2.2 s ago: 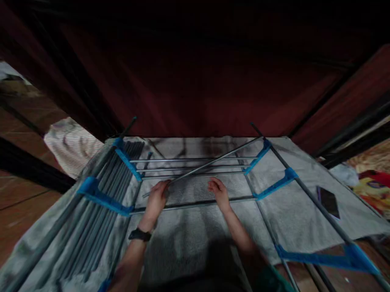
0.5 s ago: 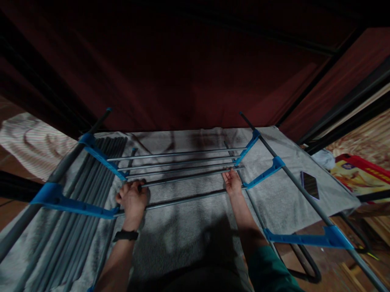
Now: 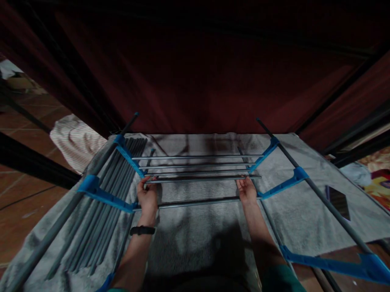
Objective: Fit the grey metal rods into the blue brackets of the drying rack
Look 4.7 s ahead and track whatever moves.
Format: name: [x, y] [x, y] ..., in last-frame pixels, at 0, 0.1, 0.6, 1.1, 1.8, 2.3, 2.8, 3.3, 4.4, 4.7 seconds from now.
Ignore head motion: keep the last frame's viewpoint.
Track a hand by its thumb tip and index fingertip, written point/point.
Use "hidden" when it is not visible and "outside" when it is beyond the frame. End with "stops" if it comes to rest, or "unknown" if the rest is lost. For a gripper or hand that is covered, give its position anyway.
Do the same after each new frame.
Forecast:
left hand: [156, 182]/[150, 178] [154, 182]/[145, 179] [153, 180]/[151, 182] [167, 179]/[165, 180] [166, 181]/[165, 180] [173, 181]/[171, 183] [169, 180]/[166, 185] [168, 179]/[167, 183] [170, 176]/[169, 182] [169, 176]/[167, 183]

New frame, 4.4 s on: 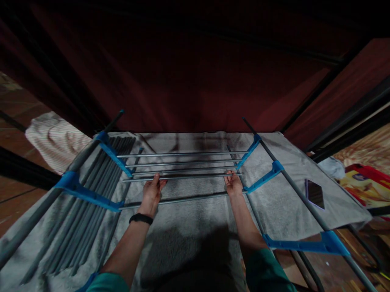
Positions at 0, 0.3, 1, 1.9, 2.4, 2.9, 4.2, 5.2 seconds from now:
left hand: [158, 175]/[157, 181] [157, 175]/[155, 182] [154, 177]/[151, 184] [134, 183]/[138, 180] [135, 183]/[136, 183] [148, 177]/[148, 178] [151, 178]/[151, 179] [160, 179]/[158, 181]
right hand: [233, 173]/[234, 173] [231, 175]/[232, 174] [227, 175]/[229, 175] [229, 176]/[228, 174] [229, 176]/[228, 174] [226, 173]/[225, 173] [239, 174]/[238, 174] [209, 176]/[212, 178]

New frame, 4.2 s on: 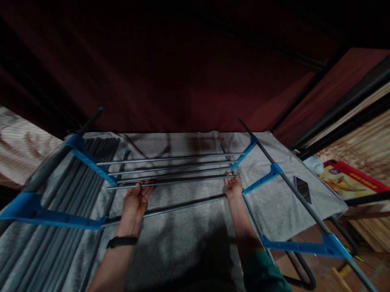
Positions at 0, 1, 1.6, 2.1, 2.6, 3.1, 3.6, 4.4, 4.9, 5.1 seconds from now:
grey metal rod: [177, 182] [184, 180] [190, 181] [191, 181] [189, 182] [187, 183] [185, 184] [195, 182] [194, 182] [190, 183]
left hand: [140, 185]/[141, 186] [151, 186]/[149, 188] [160, 189]/[163, 189] [157, 193]/[163, 184] [165, 194]/[170, 187] [164, 194]/[172, 186] [167, 193]/[174, 188] [163, 191]/[166, 186] [139, 189]/[138, 192] [133, 191]/[135, 190]
right hand: [235, 175]/[234, 175] [205, 179]/[209, 181] [206, 179]/[209, 180] [207, 178]/[209, 179] [203, 180]/[207, 181] [206, 179]/[208, 180] [207, 178]/[207, 179] [218, 178]/[219, 179] stops

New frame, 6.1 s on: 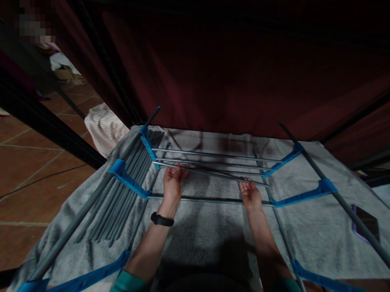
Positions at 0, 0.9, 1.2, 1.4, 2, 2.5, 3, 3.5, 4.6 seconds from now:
grey metal rod: [211, 174] [198, 164] [193, 161] [188, 158] [174, 149] [180, 148] [187, 150] [195, 145] [214, 175]
left hand: [181, 167]/[178, 166] [173, 156]/[168, 151] [177, 156]/[174, 151] [180, 156]/[176, 149] [186, 158]/[182, 151] [193, 164]/[191, 158] [201, 177]/[199, 172] [205, 187]/[203, 181] [182, 183]/[184, 181]
right hand: [251, 182]/[250, 181] [251, 185]/[255, 183] [249, 186]/[252, 183] [246, 187]/[249, 184] [227, 197]/[228, 194] [216, 213]/[216, 217] [205, 215]/[204, 215] [202, 212]/[198, 208] [251, 177]/[251, 174]

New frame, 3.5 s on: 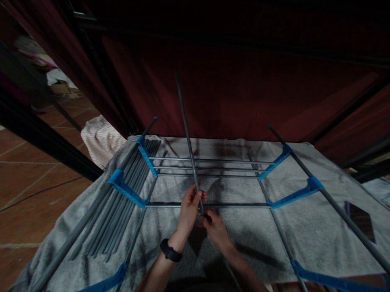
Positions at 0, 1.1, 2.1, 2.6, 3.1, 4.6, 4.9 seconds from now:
grey metal rod: [191, 152] [211, 180] [207, 184] [209, 183] stops
left hand: [202, 192]/[201, 186] [180, 190]/[182, 188] [172, 187]/[173, 185] [166, 184]/[159, 179] [164, 182]/[158, 181] [183, 183]/[181, 183] [184, 182]/[183, 182]
right hand: [201, 218]/[197, 214] [246, 180]/[246, 178] [255, 184]/[257, 184] [257, 183]/[258, 184] [257, 186]/[258, 185] [242, 183]/[247, 186] [241, 183]/[245, 185]

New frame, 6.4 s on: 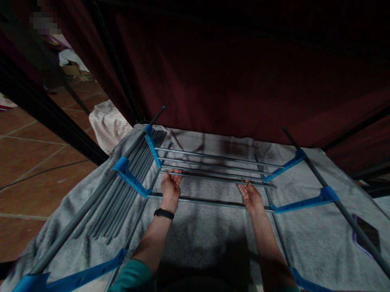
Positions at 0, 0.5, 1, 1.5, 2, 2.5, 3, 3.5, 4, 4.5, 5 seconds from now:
grey metal rod: [217, 179] [213, 178] [211, 178] [204, 177] [203, 177] [208, 176] [219, 178] [219, 179] [222, 180] [225, 180] [226, 181]
left hand: [167, 173]/[172, 172] [175, 173]/[178, 172] [173, 174]/[177, 172] [173, 173]/[175, 171] [176, 175]/[178, 171] [178, 172]/[179, 173] [178, 172]/[178, 172] [175, 171]/[176, 174] [181, 173]/[180, 177] [178, 172]/[174, 170] [181, 180]/[185, 174]
right hand: [247, 183]/[249, 184] [253, 181]/[250, 182] [253, 182]/[250, 182] [258, 185]/[255, 183] [261, 187]/[255, 183] [253, 185]/[251, 183] [251, 184]/[252, 186] stops

